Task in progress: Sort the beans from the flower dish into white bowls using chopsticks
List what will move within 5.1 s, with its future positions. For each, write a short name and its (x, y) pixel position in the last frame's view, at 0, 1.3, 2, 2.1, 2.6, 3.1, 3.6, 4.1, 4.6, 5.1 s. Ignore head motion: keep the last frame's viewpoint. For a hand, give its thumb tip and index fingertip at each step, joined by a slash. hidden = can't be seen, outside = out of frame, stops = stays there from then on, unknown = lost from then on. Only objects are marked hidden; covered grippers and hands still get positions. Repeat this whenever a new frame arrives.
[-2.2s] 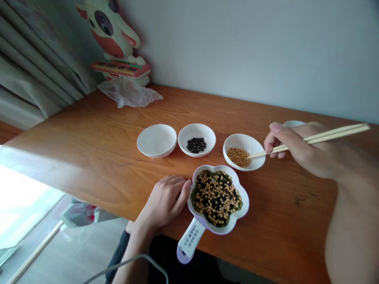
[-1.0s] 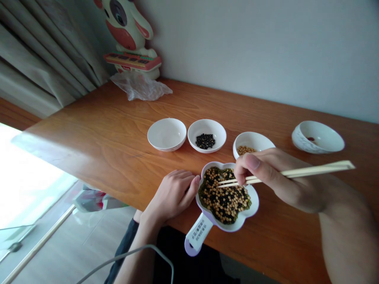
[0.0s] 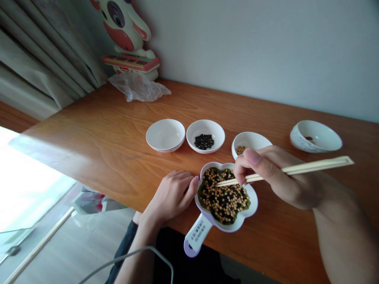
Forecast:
pair of wooden chopsticks: (285, 172) (361, 135) (339, 139) (356, 139) (344, 170) (322, 172) (304, 173) (280, 171) (281, 173) (278, 172)
right hand: (244, 157)/(246, 187) (321, 113)/(299, 148) (303, 119)/(286, 150) (320, 114)/(294, 149) outside/(314, 174) unknown

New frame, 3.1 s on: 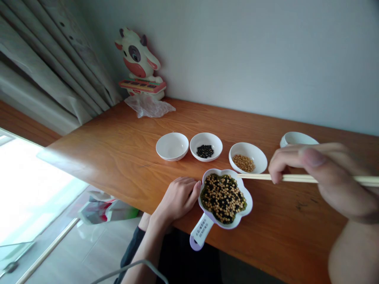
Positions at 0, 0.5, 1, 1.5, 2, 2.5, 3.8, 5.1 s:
pair of wooden chopsticks: (288, 171) (279, 173) (264, 173) (264, 175) (262, 174) (263, 174) (262, 171) (293, 150)

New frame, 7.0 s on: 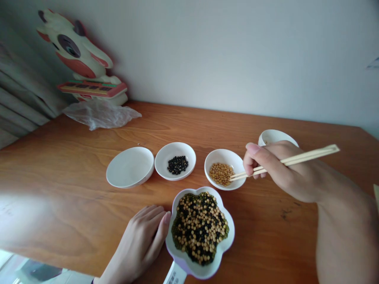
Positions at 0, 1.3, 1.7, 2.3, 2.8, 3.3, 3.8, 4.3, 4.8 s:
pair of wooden chopsticks: (284, 163) (273, 169) (297, 165) (278, 215) outside outside outside (311, 238) (271, 258)
left hand: (169, 218)/(163, 235) (169, 218)/(163, 235) (169, 217)/(165, 234) (171, 216)/(167, 234) (173, 222)/(166, 236) (174, 219)/(166, 234) (181, 203)/(172, 212) (183, 202)/(169, 214) (177, 206)/(161, 216)
right hand: (248, 150)/(249, 174) (239, 163)/(242, 176) (251, 154)/(253, 175) (254, 190)/(247, 208) (289, 251)/(256, 254) (274, 260)/(246, 256) (278, 269)/(248, 260) (273, 188)/(257, 218) (245, 212)/(228, 232)

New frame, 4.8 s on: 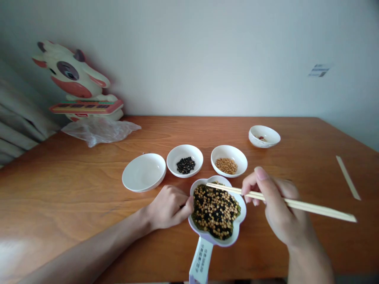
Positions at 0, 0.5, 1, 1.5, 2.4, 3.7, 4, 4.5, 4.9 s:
pair of wooden chopsticks: (281, 201) (274, 182) (267, 189) (264, 184) (264, 197) (257, 200) (248, 198) stops
flower-shaped dish of mixed beans: (216, 212) (210, 208) (210, 209) (210, 204) stops
right hand: (256, 177)/(246, 199) (272, 158)/(262, 180) (260, 170)/(250, 179) (258, 164)/(250, 177) (258, 179)/(245, 196) (248, 177)/(230, 199) (234, 177)/(220, 200) (239, 175)/(220, 202) (237, 176)/(219, 202)

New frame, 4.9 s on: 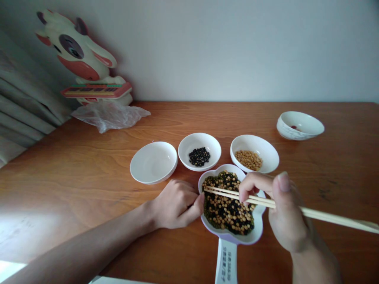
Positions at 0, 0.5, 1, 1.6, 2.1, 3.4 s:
right hand: (280, 177)/(246, 207) (273, 174)/(245, 206) (280, 173)/(250, 206) (285, 174)/(248, 203) (277, 173)/(250, 205) (270, 172)/(248, 202)

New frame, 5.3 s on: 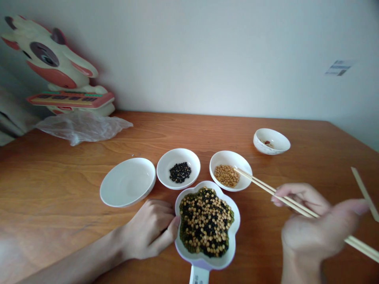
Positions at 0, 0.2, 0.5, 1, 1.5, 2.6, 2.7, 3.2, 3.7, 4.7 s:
pair of wooden chopsticks: hidden (314, 218) (303, 220) (343, 252) (314, 247) (280, 251) (285, 248) (289, 233) (289, 230) (282, 233)

